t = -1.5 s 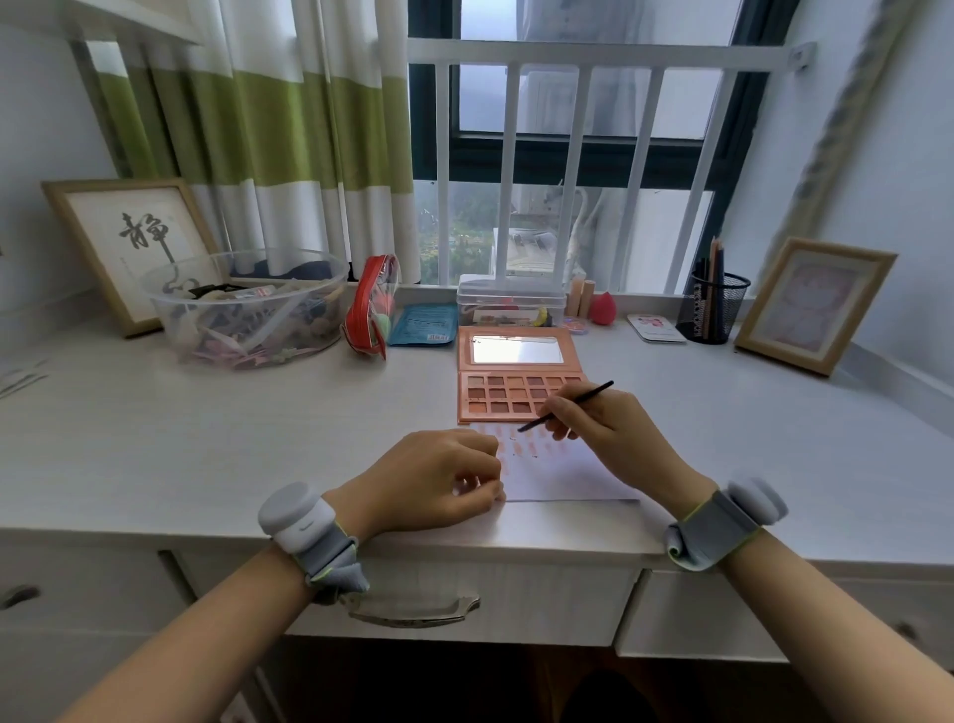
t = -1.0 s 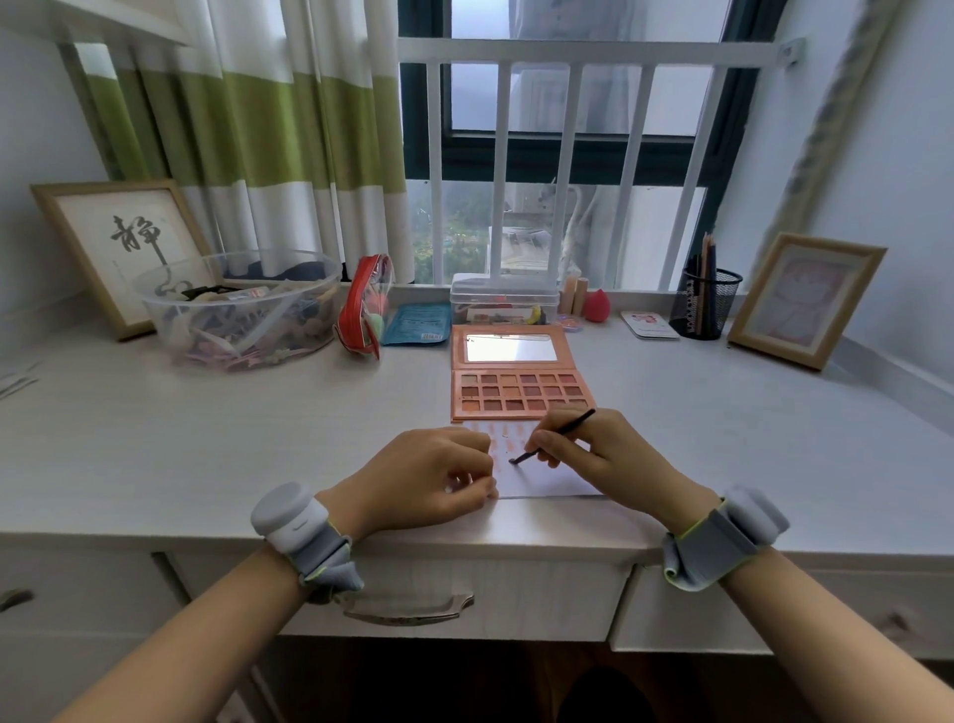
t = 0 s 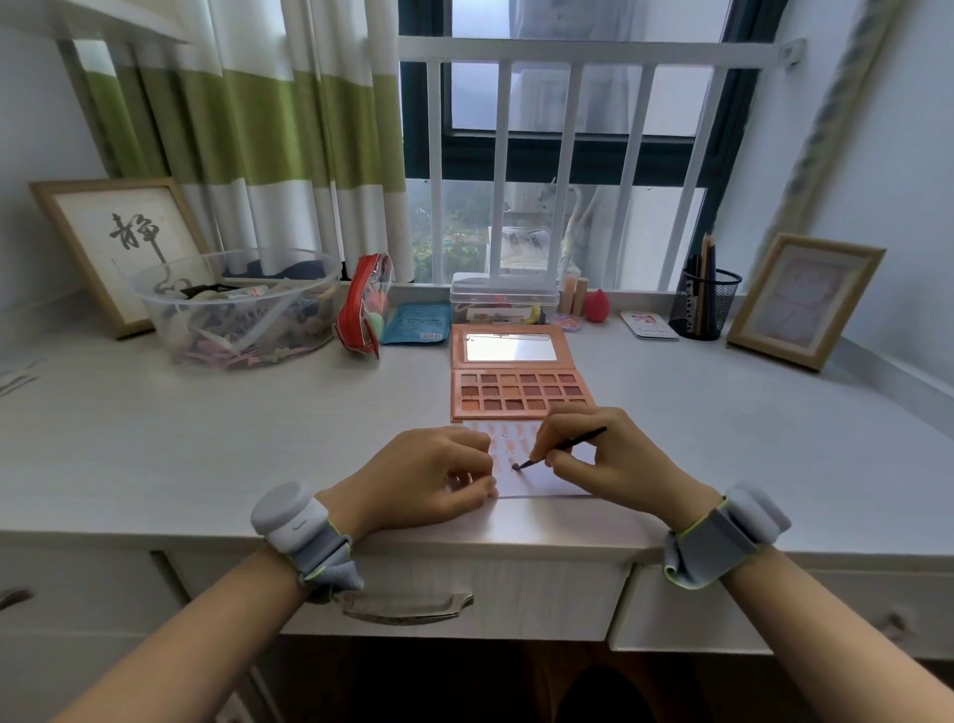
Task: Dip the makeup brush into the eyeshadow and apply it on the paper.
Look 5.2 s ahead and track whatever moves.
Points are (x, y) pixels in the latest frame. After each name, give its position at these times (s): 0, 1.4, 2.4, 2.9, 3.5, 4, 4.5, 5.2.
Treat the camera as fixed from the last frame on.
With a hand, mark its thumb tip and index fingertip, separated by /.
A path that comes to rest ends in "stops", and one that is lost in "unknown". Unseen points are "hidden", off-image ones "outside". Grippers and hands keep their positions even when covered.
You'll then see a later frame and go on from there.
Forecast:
black makeup brush: (559, 449) (573, 381) (586, 414) (572, 440) (575, 434) (573, 443) (594, 376) (598, 380)
left hand: (501, 479)/(490, 491) (527, 490)/(528, 504) stops
right hand: (549, 451)/(531, 457) (564, 373)/(555, 385) (574, 405)/(562, 423) (560, 433)/(550, 452) (562, 435)/(547, 435) (562, 445)/(545, 449) (587, 368)/(574, 377) (591, 372)/(575, 390)

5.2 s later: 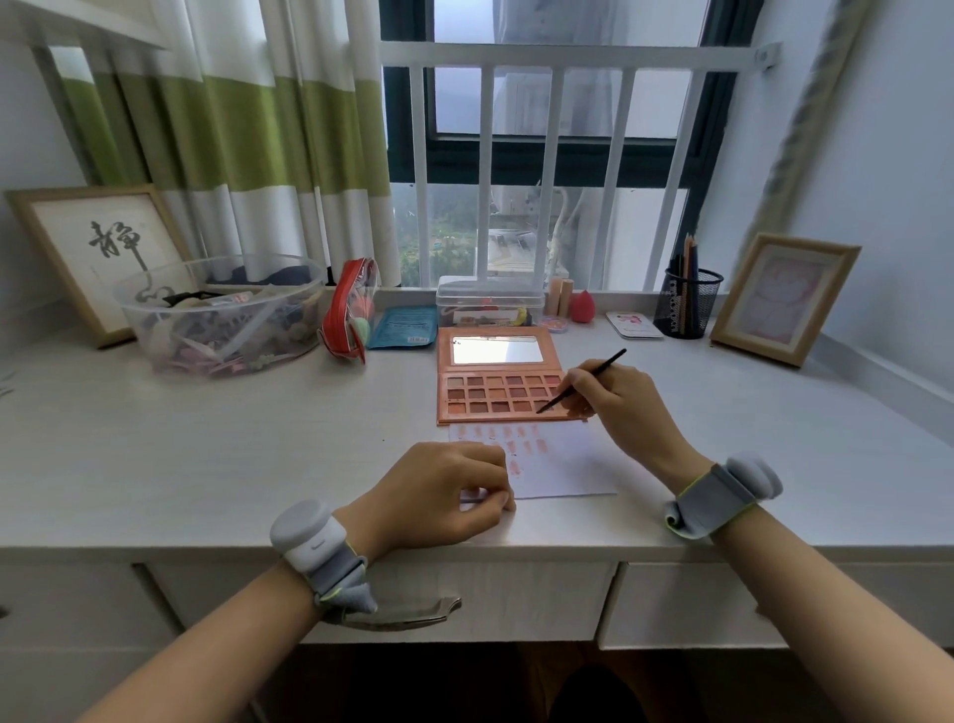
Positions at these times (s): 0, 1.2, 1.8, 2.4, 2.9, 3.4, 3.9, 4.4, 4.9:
black makeup brush: (581, 380) (582, 401) (599, 380) (598, 383) (584, 426) (579, 428) (585, 442) stops
right hand: (574, 373)/(559, 391) (569, 393)/(558, 407) (595, 372)/(582, 390) (592, 374)/(579, 393) (570, 416)/(560, 434) (566, 418)/(556, 438) (575, 447)/(558, 454) (580, 432)/(563, 438) (577, 432)/(561, 446)

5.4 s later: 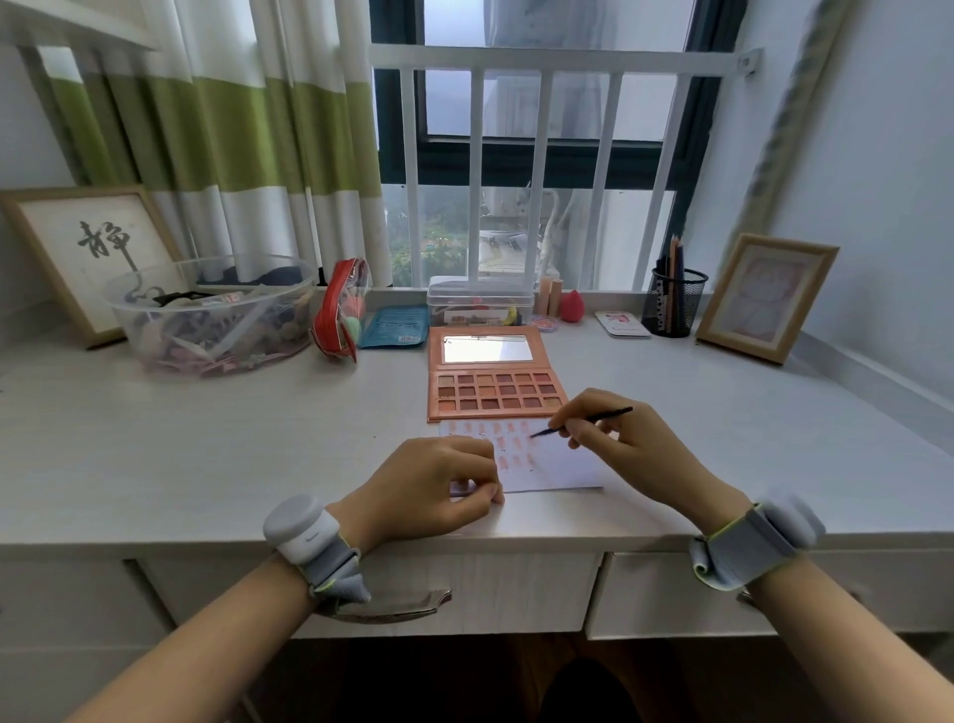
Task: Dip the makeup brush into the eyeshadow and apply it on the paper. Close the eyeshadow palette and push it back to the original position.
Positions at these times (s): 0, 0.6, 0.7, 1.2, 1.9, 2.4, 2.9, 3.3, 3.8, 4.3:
black makeup brush: (581, 422) (575, 457) stops
peach eyeshadow palette: (492, 373) (492, 373) (492, 373) (492, 373) (498, 383) (498, 374) (510, 375) (511, 389) (497, 379) (494, 360)
left hand: (500, 482)/(500, 500) (499, 482)/(499, 499) (500, 483)/(500, 500) (513, 456)/(518, 463) (524, 353)/(549, 324) (532, 342)/(554, 311) (515, 360)/(540, 310) (495, 390)/(505, 375) (495, 391)/(510, 369) (490, 372)/(505, 355)
right hand: (570, 419)/(551, 424) (573, 452)/(544, 426) (575, 451)/(542, 426) (572, 369)/(553, 359) (540, 324)/(527, 322) (556, 298)/(545, 291) (557, 330)/(549, 324) (564, 394)/(549, 382) (554, 395)/(543, 386) (545, 377)/(537, 367)

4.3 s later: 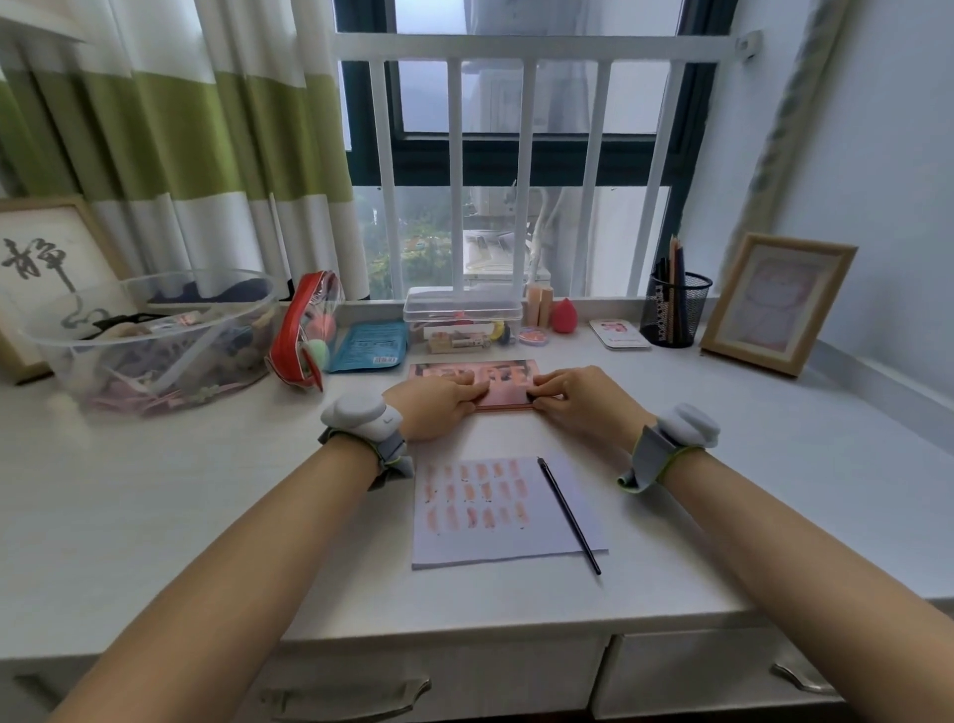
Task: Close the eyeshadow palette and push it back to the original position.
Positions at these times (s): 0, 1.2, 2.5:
black makeup brush: (569, 516) (569, 516) (543, 459)
white paper with swatches: (502, 510) (492, 510) (480, 454)
left hand: (475, 399)/(491, 377) (485, 570)/(481, 431) (471, 492)/(455, 398)
right hand: (537, 402)/(528, 390) (529, 531)/(536, 422) (508, 485)/(521, 406)

